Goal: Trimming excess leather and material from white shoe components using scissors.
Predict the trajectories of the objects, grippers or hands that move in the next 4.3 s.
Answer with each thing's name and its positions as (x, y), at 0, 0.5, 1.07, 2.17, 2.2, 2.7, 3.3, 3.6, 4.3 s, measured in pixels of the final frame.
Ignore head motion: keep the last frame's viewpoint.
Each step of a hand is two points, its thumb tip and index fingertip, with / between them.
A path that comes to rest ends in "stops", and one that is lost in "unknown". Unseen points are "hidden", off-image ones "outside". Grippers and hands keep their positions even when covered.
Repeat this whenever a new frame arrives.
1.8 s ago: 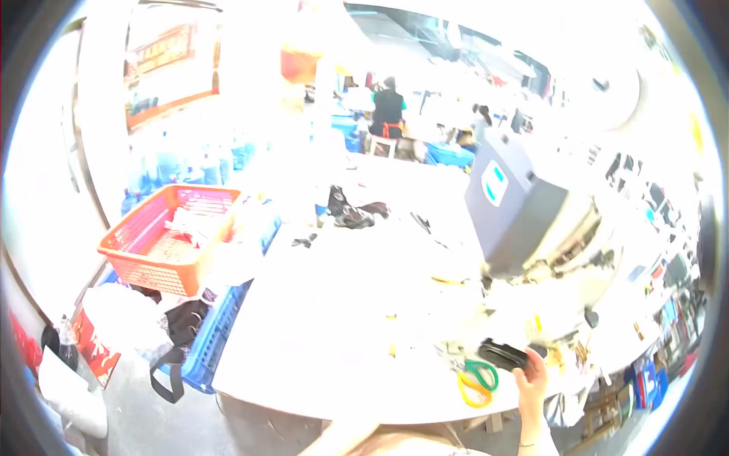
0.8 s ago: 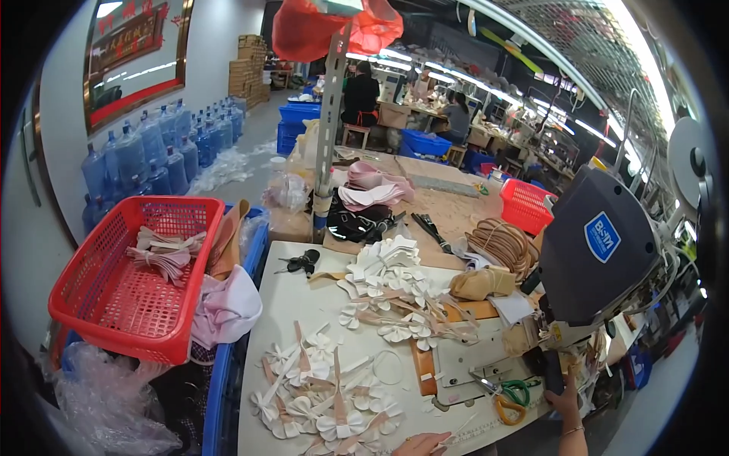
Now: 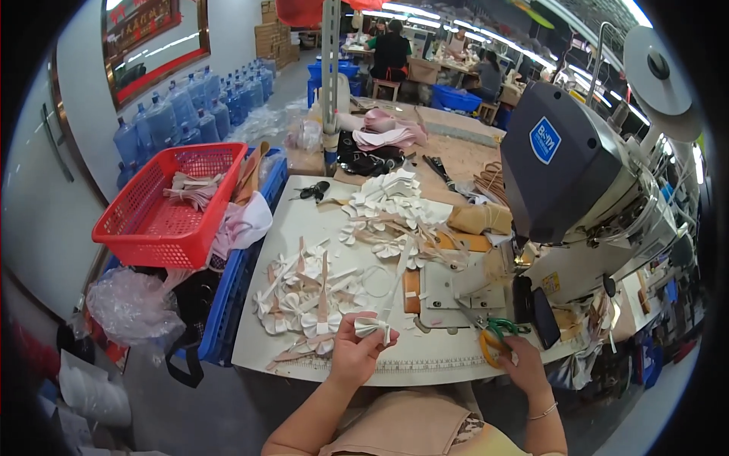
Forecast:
green and yellow handled scissors: (485, 327) (491, 353) (456, 351) (484, 334) (486, 333) (487, 337) (484, 330) (469, 330) (484, 334)
white leather flower strap: (374, 327) (387, 347) (393, 348) (367, 329) (359, 326) hidden hidden hidden hidden
white leather flower strap: hidden hidden hidden hidden hidden hidden (420, 399) (420, 387) (461, 386)
left hand: (379, 333)/(367, 317) (389, 355)/(381, 342) (395, 357)/(390, 342) (375, 342)/(362, 319) (365, 338)/(351, 314) (382, 248)/(383, 240) (453, 363)/(442, 326) (433, 379)/(437, 356) (464, 393)/(474, 366)
right hand: (502, 361)/(506, 340) (490, 387)/(496, 344) (472, 383)/(472, 337) (483, 361)/(492, 328) (486, 360)/(496, 328) (486, 358)/(498, 334) (453, 353)/(461, 331) (470, 349)/(474, 327) (535, 330)/(551, 303)

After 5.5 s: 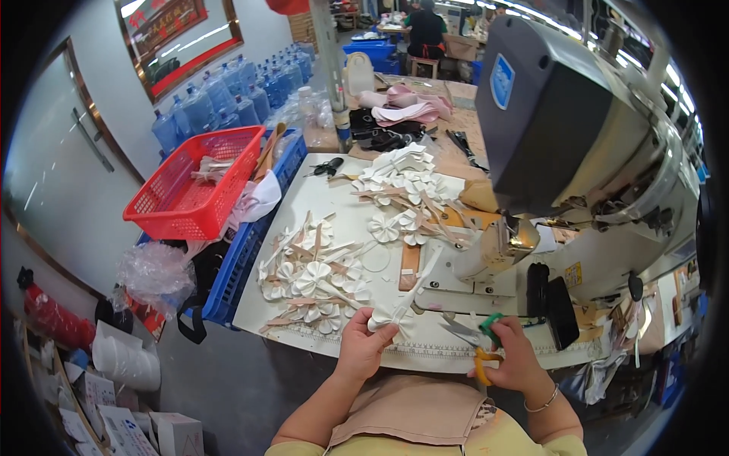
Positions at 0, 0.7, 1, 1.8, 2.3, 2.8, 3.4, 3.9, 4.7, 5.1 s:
green and yellow handled scissors: (478, 340) (451, 341) (450, 341) (473, 323) (433, 263) (418, 301) (432, 334) (431, 334) (487, 326) (470, 310)
white leather flower strap: (384, 227) (384, 227) (384, 227) (379, 217) (375, 322) (360, 312) (366, 309) (371, 309) hidden hidden
white leather flower strap: hidden hidden hidden hidden (420, 228) (420, 228) (420, 228) (420, 228) (427, 247) (435, 262)
left hand: (392, 326)/(383, 313) (396, 337)/(383, 324) (397, 334)/(386, 320) (386, 233)/(376, 223) (382, 332)/(378, 313) (360, 320)/(354, 302) (369, 318)/(361, 302) (376, 319)/(367, 301) (409, 223)/(415, 217) (375, 235)/(378, 234)
right hand: (469, 375)/(487, 326) (462, 370)/(468, 334) (460, 368)/(467, 336) (473, 348)/(485, 322) (407, 288)/(414, 278) (412, 330)/(414, 313) (435, 367)/(445, 331) (432, 368)/(441, 341) (476, 354)/(501, 322) (452, 331)/(477, 307)

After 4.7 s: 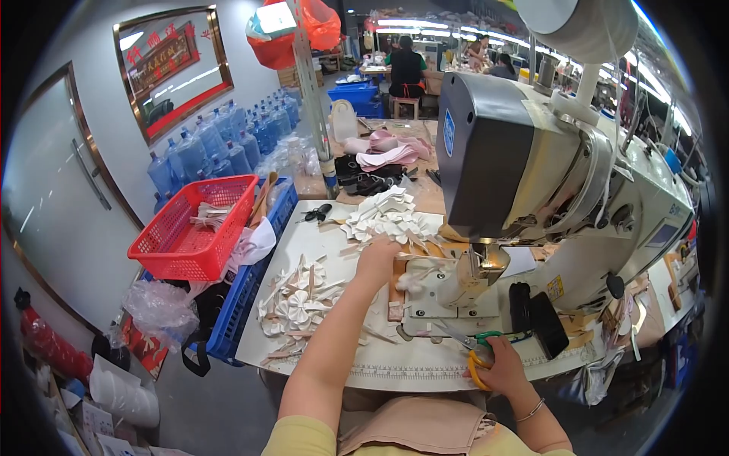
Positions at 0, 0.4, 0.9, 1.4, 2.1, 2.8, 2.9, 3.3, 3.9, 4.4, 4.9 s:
green and yellow handled scissors: (473, 345) (454, 331) (420, 325) (461, 351) (459, 383) (461, 379) (462, 379) (446, 349) (403, 334) (430, 369) (433, 367)
white leather flower strap: hidden (375, 266) (382, 350) (414, 372) (413, 373) (414, 374) (414, 374) (402, 374) (377, 368) (370, 358) (374, 360)
left hand: (392, 260)/(398, 253) (360, 272)/(363, 271) (380, 359)/(381, 349) (403, 379)/(406, 360) (409, 366)/(407, 362) (410, 364)/(409, 362) (410, 363)/(407, 360) (404, 382)/(396, 365) (386, 373)/(370, 365) stops
right hand: (466, 373)/(487, 340) (439, 353)/(461, 329) (403, 341)/(416, 324) (455, 396)/(471, 355) (475, 411)/(478, 378) (479, 402)/(484, 373) (479, 402)/(485, 375) (448, 375)/(463, 349) (390, 356)/(397, 343) (440, 399)/(438, 365) (442, 391)/(448, 360)

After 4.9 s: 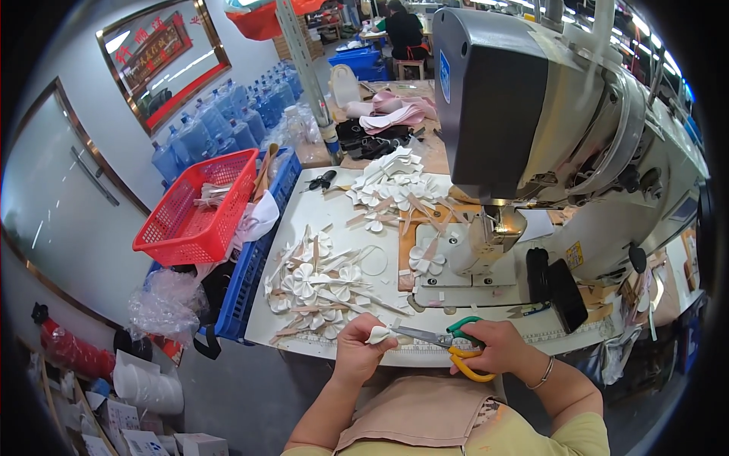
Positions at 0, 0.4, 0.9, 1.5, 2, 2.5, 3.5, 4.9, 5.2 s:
green and yellow handled scissors: (447, 341) (462, 325) (482, 318) (439, 281) (435, 305) (442, 333) (473, 314) (423, 286) (423, 304)
white leather flower strap: (384, 335) (359, 318) hidden hidden hidden hidden hidden hidden hidden
white leather flower strap: (427, 259) (427, 259) (406, 263) (396, 327) (375, 324) (377, 330) hidden hidden hidden
white leather flower strap: hidden hidden hidden hidden hidden hidden hidden (400, 333) (368, 327)
left hand: (397, 343)/(379, 336) (374, 320)/(361, 309) (404, 269)/(406, 256) (396, 338)/(392, 323) (379, 333)/(362, 320) (383, 338)/(365, 331) (349, 277)/(345, 252) (409, 343)/(396, 332) (379, 333)/(358, 322)
right hand: (456, 367)/(462, 334) (464, 350)/(474, 325) (477, 345)/(494, 318) (414, 300)/(427, 286) (430, 324)/(432, 318) (451, 362)/(452, 324) (473, 339)/(486, 316) (405, 306)/(413, 293) (414, 333)/(419, 320)

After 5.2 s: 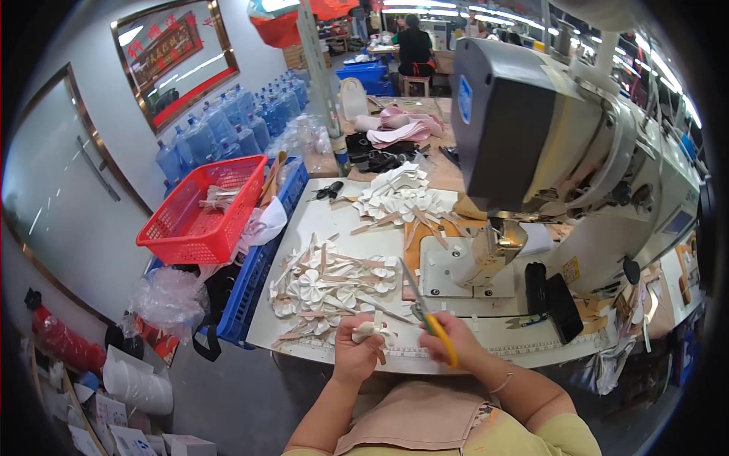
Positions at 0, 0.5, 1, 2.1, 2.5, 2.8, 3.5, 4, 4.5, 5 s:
green and yellow handled scissors: (426, 313) (445, 342) (446, 347) (472, 326) (474, 327) (477, 331) (428, 290) (446, 327) (447, 334) (449, 333)
white leather flower strap: hidden hidden hidden hidden hidden (412, 227) (407, 332) (379, 325) (382, 329) (387, 330)
left hand: (384, 340)/(364, 327) (394, 351)/(371, 345) (398, 352)/(377, 346) (403, 260)/(400, 239) (413, 222)/(412, 218) (410, 228)/(411, 218) (412, 341)/(401, 330) (385, 333)/(368, 324) (391, 338)/(370, 334) (395, 338)/(375, 335)
right hand: (417, 341)/(421, 329) (452, 370)/(454, 336) (451, 373)/(456, 344) (469, 346)/(486, 326) (470, 345)/(486, 325) (464, 343)/(483, 323) (414, 303)/(418, 298) (447, 353)/(447, 330) (457, 362)/(459, 327) (459, 361)/(461, 327)

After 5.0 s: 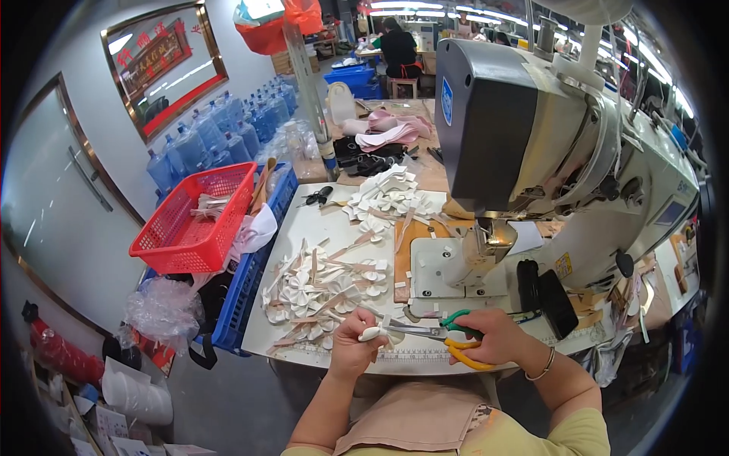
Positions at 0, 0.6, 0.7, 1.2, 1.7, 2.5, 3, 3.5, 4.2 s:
green and yellow handled scissors: (442, 334) (462, 321) (466, 321) (470, 321) (446, 302) (417, 312) (440, 343) (435, 345) (452, 333)
white leather flower strap: (379, 333) (364, 319) (366, 306) hidden hidden hidden hidden hidden hidden
white leather flower strap: (374, 230) (374, 230) (374, 230) (373, 222) (390, 298) (399, 341) (370, 336) (371, 336) (387, 330)
left hand: (388, 341)/(368, 339) (382, 318)/(373, 312) (380, 305)/(370, 294) (371, 229)/(370, 219) (402, 310)/(371, 286) (406, 346)/(394, 337) (378, 342)/(364, 339) (378, 340)/(364, 341) (393, 337)/(385, 329)
right hand: (454, 361)/(454, 327) (462, 344)/(470, 320) (465, 346)/(474, 323) (468, 341)/(481, 319) (430, 324)/(443, 304) (403, 333)/(411, 315) (457, 371)/(448, 341) (453, 381)/(445, 341) (458, 360)/(458, 336)

